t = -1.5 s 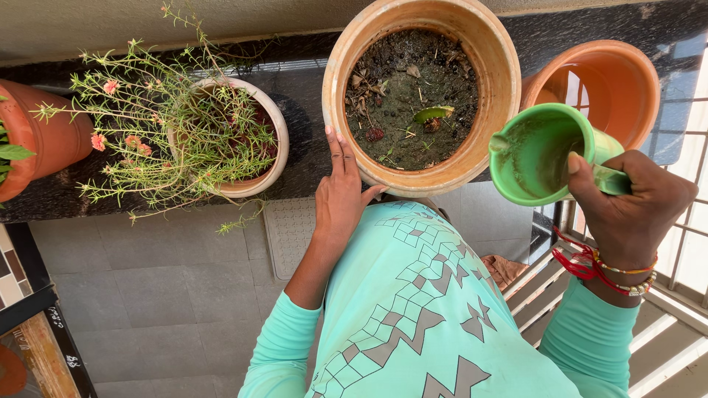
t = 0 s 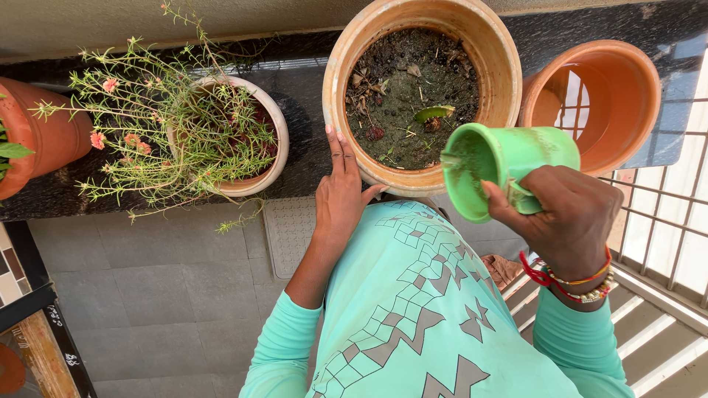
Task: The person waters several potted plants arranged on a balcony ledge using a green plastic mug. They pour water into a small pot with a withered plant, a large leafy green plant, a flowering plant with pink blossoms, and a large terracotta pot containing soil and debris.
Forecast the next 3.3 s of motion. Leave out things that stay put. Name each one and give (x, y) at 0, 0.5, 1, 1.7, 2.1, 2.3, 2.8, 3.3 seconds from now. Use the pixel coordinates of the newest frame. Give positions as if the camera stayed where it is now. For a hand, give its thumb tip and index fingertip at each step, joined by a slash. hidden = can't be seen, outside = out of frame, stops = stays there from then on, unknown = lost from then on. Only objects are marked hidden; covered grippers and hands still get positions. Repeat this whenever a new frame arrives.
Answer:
green plastic mug: (509, 171) (505, 178) (477, 178) (526, 176) (527, 161) (533, 157) (536, 155) (527, 164)
right hand: (490, 188)/(532, 202) (513, 191)/(546, 201) (468, 190)/(503, 201) (537, 188)/(554, 199) (542, 170)/(558, 187) (549, 165)/(565, 181) (535, 167)/(557, 182) (535, 172)/(554, 187)

